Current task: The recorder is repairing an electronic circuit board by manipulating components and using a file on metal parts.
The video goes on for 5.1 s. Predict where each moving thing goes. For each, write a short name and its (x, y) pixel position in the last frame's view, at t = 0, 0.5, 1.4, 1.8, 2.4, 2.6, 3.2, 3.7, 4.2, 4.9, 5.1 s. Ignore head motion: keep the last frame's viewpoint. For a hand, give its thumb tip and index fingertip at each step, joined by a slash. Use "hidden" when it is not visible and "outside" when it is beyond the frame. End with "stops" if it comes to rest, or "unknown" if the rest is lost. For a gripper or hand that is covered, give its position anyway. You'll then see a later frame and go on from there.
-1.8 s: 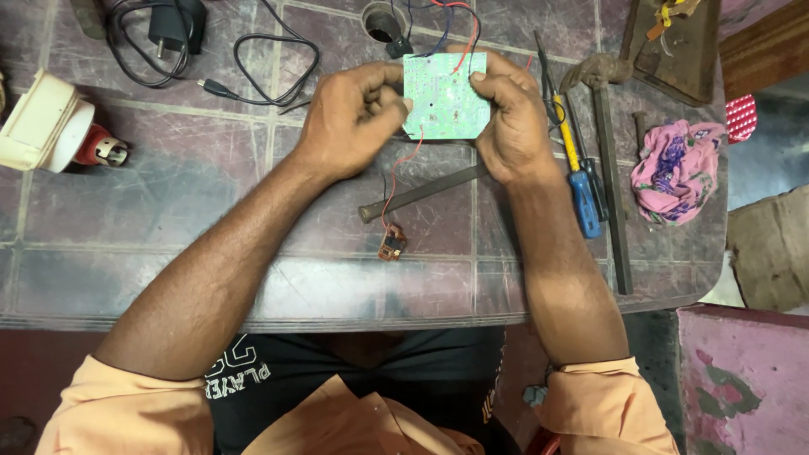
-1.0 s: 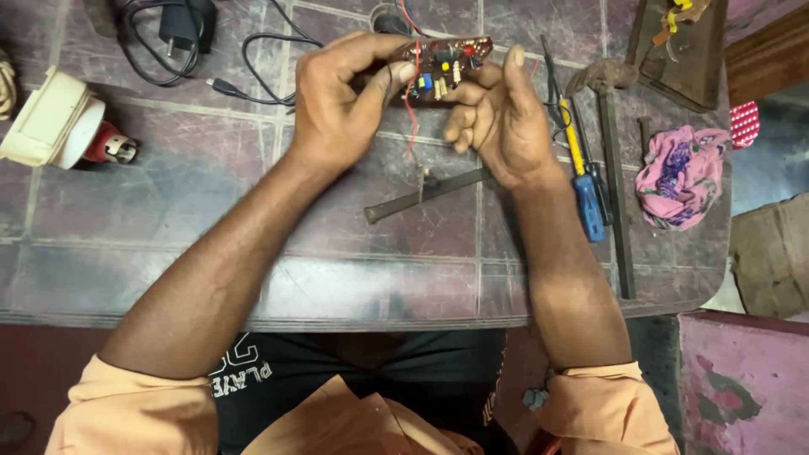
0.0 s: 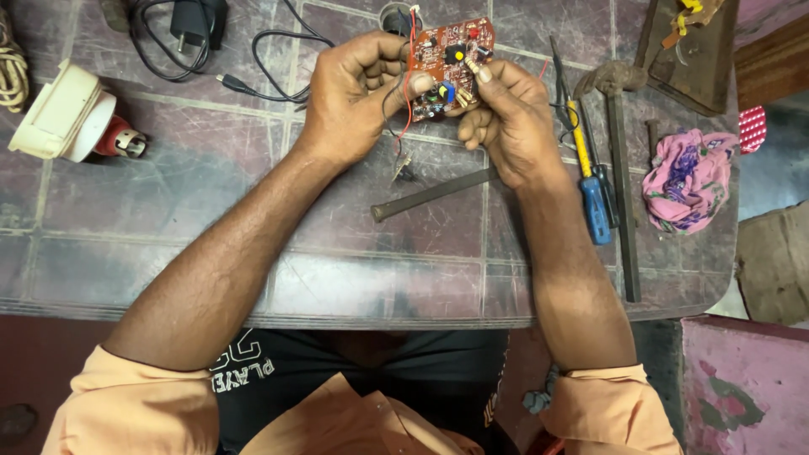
orange and green circuit board with wires: (450, 68) (456, 68) (478, 86) (489, 80) (475, 91) (462, 102) (432, 112) (442, 107) (441, 108) (439, 111) (431, 115)
left hand: (430, 81)/(421, 61) (430, 95)/(428, 64) (433, 105)/(443, 82) (441, 129)/(454, 100) (393, 174)/(387, 93) (438, 133)/(430, 68) (397, 104)/(415, 64) (427, 131)/(433, 62) (419, 129)/(434, 62) (421, 130)/(423, 56) outside
right hand: (487, 68)/(473, 85) (493, 66)/(479, 76) (510, 69)/(492, 61) (554, 87)/(513, 22) (515, 75)/(499, 40) (470, 88)/(472, 56) (592, 70)/(594, 64) (653, 210)/(656, 200) (600, 215)/(612, 200) (512, 234)/(523, 212) (494, 238)/(505, 213)

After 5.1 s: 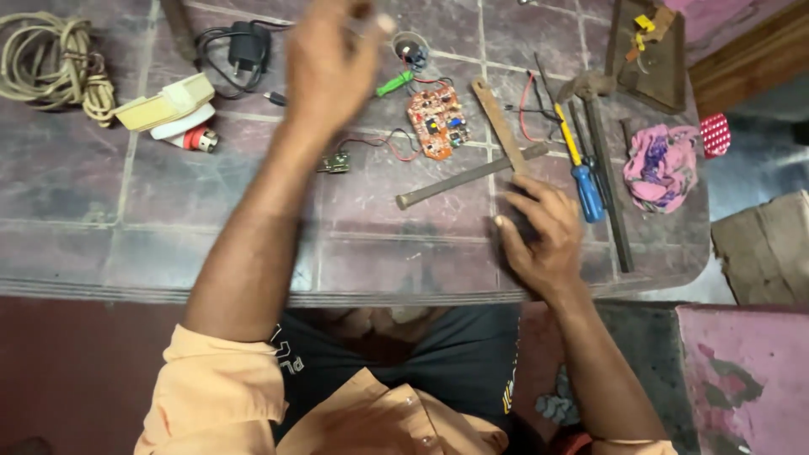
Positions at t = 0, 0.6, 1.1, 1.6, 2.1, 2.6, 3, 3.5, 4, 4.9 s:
orange and green circuit board with wires: (436, 121) (436, 121) (428, 106) (433, 86) (433, 86) (417, 102) (423, 118) (425, 122) (423, 124) (432, 119)
green-handled screwdriver: (391, 86) (393, 71) (404, 78) (338, 95) (433, 60) (513, 72) (491, 86) (482, 86) (479, 90) (514, 92)
left hand: (385, 25)/(367, 2) (375, 78)/(381, 67) (393, 93)/(402, 62) (343, 97)/(341, 80) (435, 71)/(445, 70) (405, 141)/(402, 66) (412, 157)/(420, 90) (415, 164)/(426, 98) (414, 166)/(425, 98) (439, 159)/(410, 93)
right hand: (500, 217)/(507, 193) (509, 111)/(519, 86) (442, 97)/(450, 63) (468, 99)/(476, 77) (447, 122)/(454, 82) (498, 80)/(496, 67) (480, 98)/(510, 53) (467, 96)/(502, 45) (462, 102)/(491, 51) (497, 90)/(532, 58)

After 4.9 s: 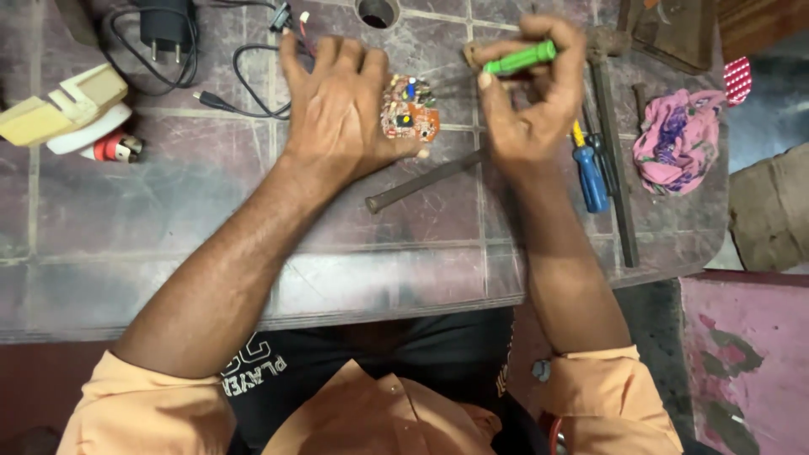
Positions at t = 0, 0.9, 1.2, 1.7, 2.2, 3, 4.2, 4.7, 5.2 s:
orange and green circuit board with wires: (407, 109) (407, 129) (410, 128) (411, 128) (414, 130) (415, 129) (415, 128) stops
green-handled screwdriver: (512, 61) (494, 170) (477, 171) (462, 156) (469, 164) (457, 153) (463, 153) (460, 153) (460, 140)
left hand: (422, 147)/(383, 67) (414, 163)/(398, 89) (415, 164)/(398, 87) (418, 163)/(400, 86) (418, 163)/(405, 91) (417, 167)/(406, 90) (417, 170)/(405, 88) (417, 168)/(407, 88) (428, 158)/(403, 85)
right hand: (489, 66)/(534, 23) (491, 174)/(473, 148) (484, 175)/(471, 161) (490, 164)/(474, 156) (482, 184)/(468, 161) (482, 189)/(470, 165) (479, 174)/(472, 163) (481, 168)/(466, 161) (486, 170)/(472, 144)

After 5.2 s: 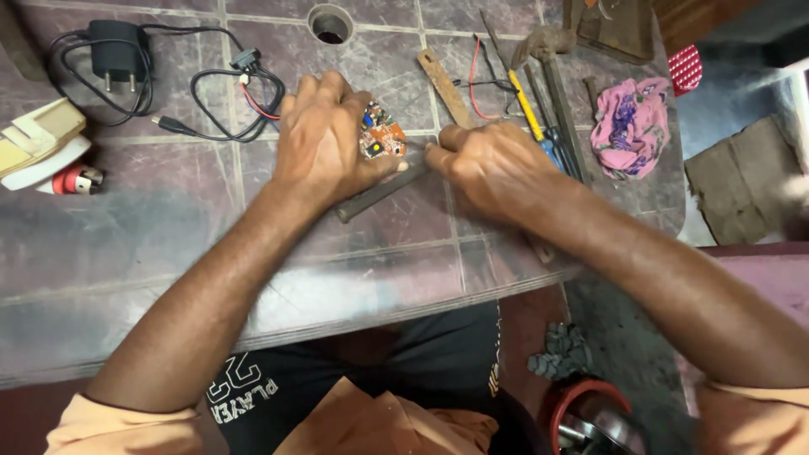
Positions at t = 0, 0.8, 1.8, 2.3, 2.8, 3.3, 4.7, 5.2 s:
orange and green circuit board with wires: (379, 134) (374, 126) (385, 147) (399, 146) (402, 144) (392, 147) (396, 157) (393, 163)
green-handled screwdriver: (423, 147) (413, 136) (482, 130) (436, 95) (432, 58) (420, 73) (435, 110) (440, 139)
dark steel chisel: (404, 179) (404, 179) (404, 179) (404, 179) (404, 179) (404, 179) (672, 49) (510, 209)
left hand: (396, 166)/(363, 99) (390, 169)/(364, 116) (380, 180)/(387, 88) (387, 122)/(393, 106) (430, 120)/(431, 108) (415, 131)/(412, 130) (413, 138)/(410, 137) (410, 154)/(413, 141)
right hand: (451, 173)/(436, 149) (443, 159)/(442, 150) (471, 143)/(456, 121) (430, 109)/(433, 61) (528, 32)/(531, 26) (458, 123)/(460, 126) (685, 70)/(664, 42) (496, 268)/(521, 224)

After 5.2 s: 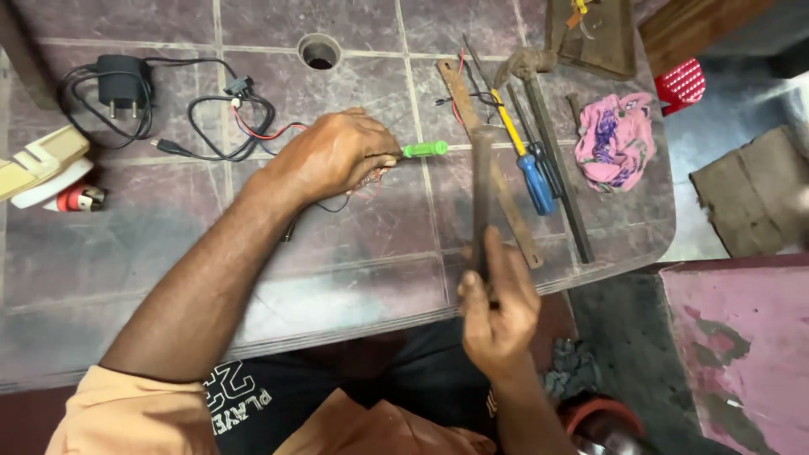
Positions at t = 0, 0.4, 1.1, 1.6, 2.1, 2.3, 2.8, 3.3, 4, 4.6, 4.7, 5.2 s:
green-handled screwdriver: (420, 150) (421, 155) (424, 157) (415, 159) (411, 157) (370, 71) (361, 67) (379, 121) (380, 99) (391, 105) (392, 106) (374, 80)
dark steel chisel: (482, 215) (462, 221) (440, 221) (452, 223) (451, 219) (519, 145) (441, 134) (425, 142) stops
left hand: (391, 166)/(394, 154) (392, 166)/(395, 154) (389, 164)/(392, 155) (386, 165)/(391, 157) (383, 158)/(391, 149) (386, 129)/(390, 129) (376, 128)/(377, 124) (379, 155)/(383, 149) (378, 149)/(381, 138) (383, 150)/(382, 140) (382, 148)/(381, 140) (376, 134)/(377, 128)
right hand: (474, 273)/(495, 229) (461, 267)/(474, 225) (450, 265)/(454, 228) (452, 264)/(463, 228) (454, 263)/(467, 225) (499, 213)/(521, 167) (440, 162)/(448, 121) (421, 161)/(429, 128) stops

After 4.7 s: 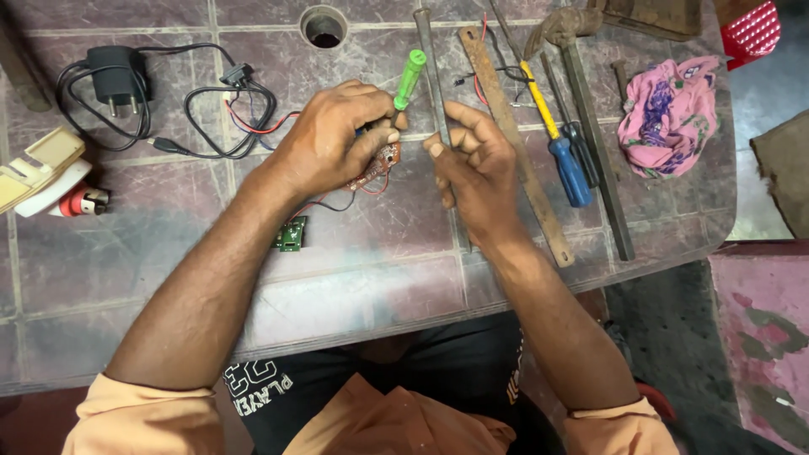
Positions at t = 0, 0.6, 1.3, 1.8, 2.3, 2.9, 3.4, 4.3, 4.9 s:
orange and green circuit board with wires: (374, 162) (365, 162) (362, 165) (359, 165) (378, 174) (378, 174) (378, 174) (334, 137) (342, 140)
green-handled screwdriver: (407, 86) (386, 56) (386, 80) (390, 78) (405, 91) (339, 106) (376, 133) (384, 168) (388, 171)
dark steel chisel: (442, 128) (446, 129) (444, 128) (444, 128) (444, 126) (444, 120) (444, 119) (443, 223) (457, 221)
left hand: (395, 135)/(395, 125) (389, 118)/(390, 111) (385, 134)/(385, 127) (388, 136)/(384, 130) (388, 149)/(381, 133) (371, 143)/(367, 130) (378, 153)/(373, 135) (367, 157)/(376, 138) (369, 155)/(378, 138)
right hand: (430, 145)/(441, 108) (435, 144)/(446, 107) (436, 146)/(449, 106) (435, 145)/(450, 106) (432, 141)/(443, 104) (431, 133)/(447, 94) (430, 134)/(446, 94) (485, 242)/(460, 230) (492, 232)/(478, 225)

